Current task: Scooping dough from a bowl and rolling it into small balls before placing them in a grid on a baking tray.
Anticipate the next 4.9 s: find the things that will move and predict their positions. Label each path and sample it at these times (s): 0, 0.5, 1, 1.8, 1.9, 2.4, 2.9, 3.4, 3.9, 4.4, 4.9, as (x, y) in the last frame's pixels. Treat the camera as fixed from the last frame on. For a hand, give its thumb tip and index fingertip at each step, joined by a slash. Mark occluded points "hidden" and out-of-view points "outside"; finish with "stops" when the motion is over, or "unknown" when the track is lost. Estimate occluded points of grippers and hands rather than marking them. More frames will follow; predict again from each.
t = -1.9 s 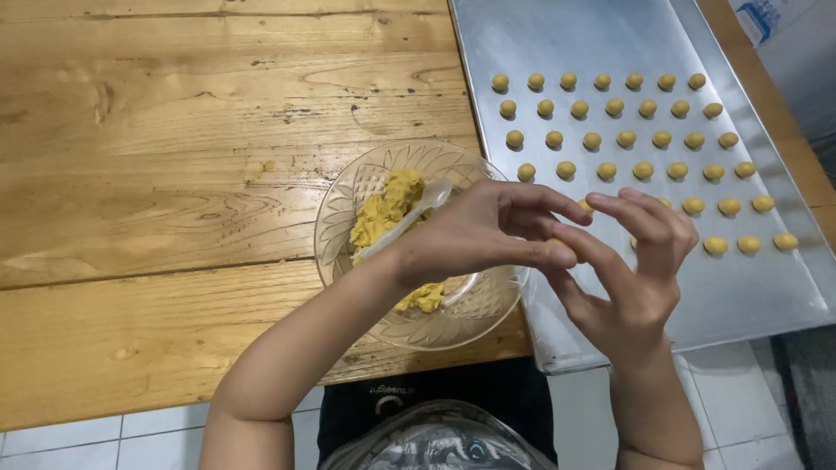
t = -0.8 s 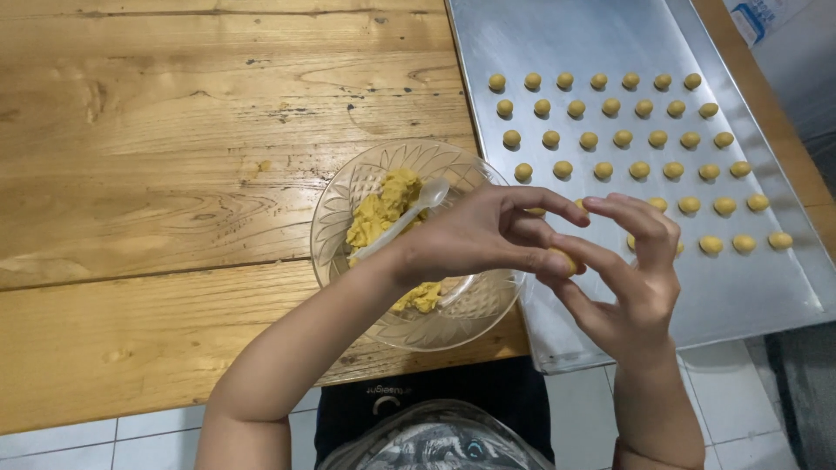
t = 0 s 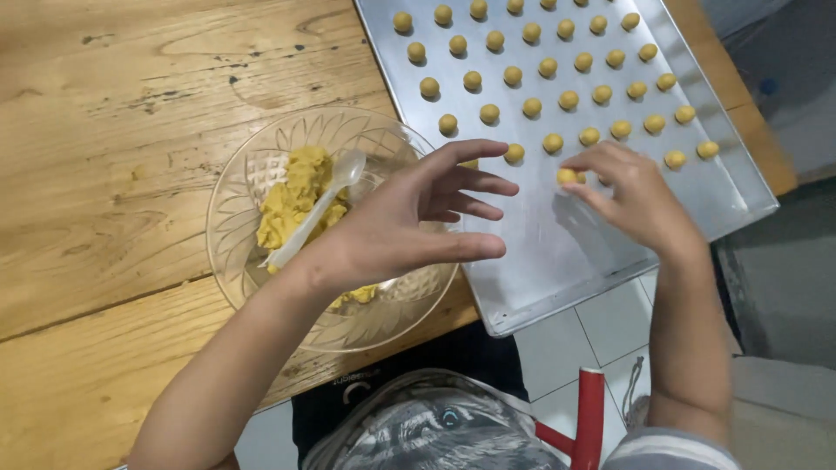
translucent plastic spoon: (320, 205) (320, 205) (328, 196) (337, 185) (341, 195) (354, 184) (321, 161) stops
small yellow dough ball: (568, 178) (534, 189) stops
left hand: (498, 252)/(511, 157) (493, 236)/(497, 145) (378, 179)/(372, 166) (323, 225)/(319, 212) (330, 225)/(318, 214) (350, 213)/(328, 210) (317, 171)/(333, 178) (311, 167)/(328, 171) (318, 174)/(329, 177) (311, 171)/(318, 175) (312, 169)/(320, 171)
right hand: (564, 190)/(562, 173) (551, 205)/(545, 165) (536, 211)/(520, 168) (359, 300)/(384, 261) (373, 294)/(386, 263) (368, 237)/(390, 239) (374, 230)/(353, 221) (382, 227)/(359, 226) (373, 249)/(353, 254) (361, 248)/(349, 263) (337, 253)/(339, 244)

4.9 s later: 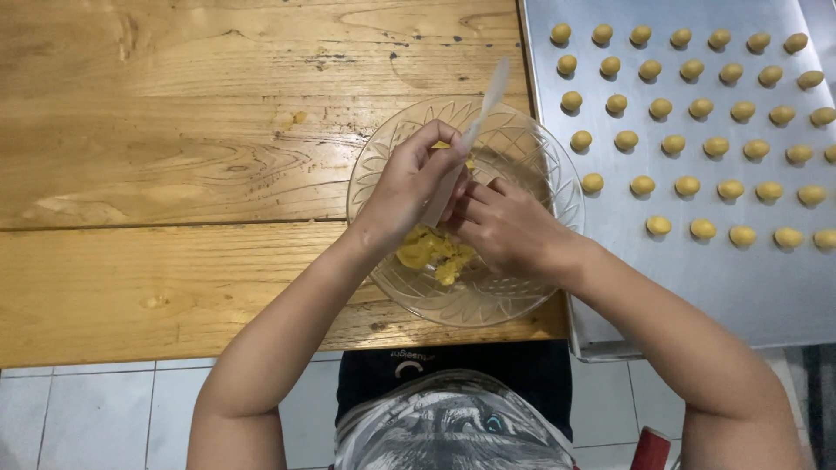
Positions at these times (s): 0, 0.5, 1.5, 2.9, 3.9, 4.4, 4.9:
translucent plastic spoon: (468, 141) (467, 136) (467, 141) (464, 143) (480, 154) (476, 157) (466, 146)
small yellow dough ball: hidden (473, 207) (495, 215) (514, 187) (534, 166) (527, 167) (520, 169)
left hand: (466, 148)/(470, 153) (459, 145)/(464, 151) (467, 149)/(466, 153) (464, 155)/(461, 132) (482, 182)/(481, 151) (477, 173)/(477, 146) (464, 161)/(467, 138)
right hand: (448, 234)/(450, 226) (489, 210)/(478, 204) (507, 241)/(498, 218) (508, 204)/(498, 189) (513, 177)/(515, 164) (516, 175)/(497, 182) (501, 190)/(503, 154)

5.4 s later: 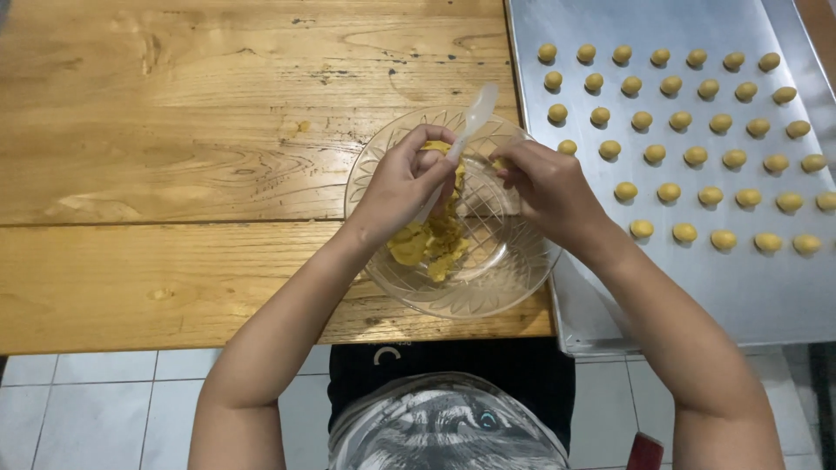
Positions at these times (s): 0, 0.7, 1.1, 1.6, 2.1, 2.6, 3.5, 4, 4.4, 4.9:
translucent plastic spoon: (456, 150) (451, 149) (461, 162) (470, 171) (480, 181) (480, 181) (477, 174) (468, 158) (463, 155) (478, 170)
small yellow dough ball: (500, 164) (498, 167) (529, 143) (510, 149) (523, 162) (522, 162) (517, 148) (510, 126) (504, 121) (519, 142)
left hand: (456, 164)/(459, 147) (450, 167)/(457, 144) (455, 184)/(463, 164) (464, 187)/(477, 171) (470, 200)/(483, 185) (473, 202)/(485, 179) (470, 192)/(485, 172) (466, 179)/(471, 157) (463, 174)/(467, 152) (471, 195)/(483, 171)
right hand: (496, 169)/(489, 159) (493, 173)/(487, 159) (526, 146)/(521, 110) (513, 146)/(510, 133) (511, 167)/(505, 153) (527, 155)/(511, 150) (525, 135)/(521, 134) (524, 134)/(512, 156) (510, 153)/(505, 134) (497, 155)/(523, 124)

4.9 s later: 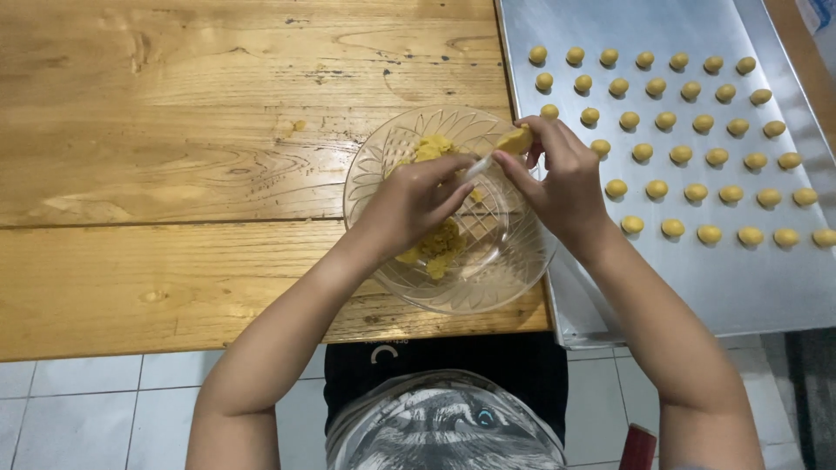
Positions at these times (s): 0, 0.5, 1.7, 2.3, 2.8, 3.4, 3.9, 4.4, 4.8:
translucent plastic spoon: (477, 167) (481, 163) hidden hidden hidden hidden (402, 219) stops
small yellow dough ball: (516, 140) (539, 124) (559, 121) hidden hidden hidden hidden hidden hidden
left hand: (470, 192)/(482, 169) (469, 187)/(480, 162) (476, 221)/(482, 163) (540, 48)/(555, 17) (466, 46)/outside (445, 60)/(558, 23) (505, 86)/(457, 64) (525, 88)/(594, 50) (514, 76)/(600, 48)
right hand: (495, 153)/(519, 123) (530, 130)/(533, 101) (566, 122)/(554, 98) (553, 123)/(564, 84) (468, 236)/(430, 84) (480, 222)/(446, 85) (493, 228)/(449, 98) (506, 191)/(464, 66) (499, 215)/(458, 83)

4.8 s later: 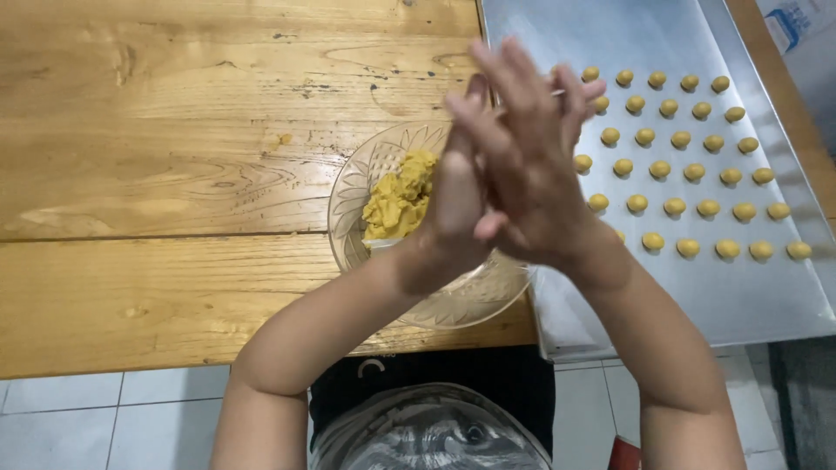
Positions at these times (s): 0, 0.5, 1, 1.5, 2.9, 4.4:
small yellow dough ball: hidden hidden (491, 169) (593, 173) (582, 199) (584, 233)
left hand: (500, 99)/(583, 73) (416, 228)/(460, 127) (477, 87)/(531, 87) (587, 177)/(614, 167) (581, 201)/(613, 156) (581, 203)/(605, 132)
right hand: (485, 236)/(445, 105) (478, 236)/(440, 100) (487, 182)/(495, 147) (571, 163)/(590, 139) (555, 185)/(588, 166) (574, 242)/(572, 228)

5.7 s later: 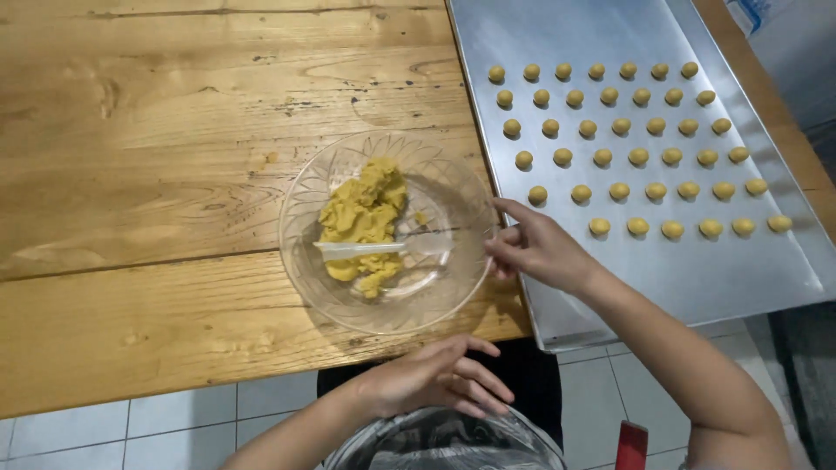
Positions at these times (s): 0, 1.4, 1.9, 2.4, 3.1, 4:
clear glass bowl: (389, 232) (77, 205) stops
metal baking tray: (627, 151) (640, 147) (583, 153) (554, 159) (553, 150) (553, 150)
left hand: (460, 337)/(498, 354) (311, 231)/(340, 226) (431, 227)/(418, 230) (401, 165)/(408, 130) (422, 85)/(434, 103) (427, 145)/(434, 157)
right hand: (486, 245)/(480, 199) (567, 334)/(546, 327) (471, 340)/(458, 337) (509, 286)/(474, 218) (461, 82)/(450, 103) (469, 156)/(455, 165)

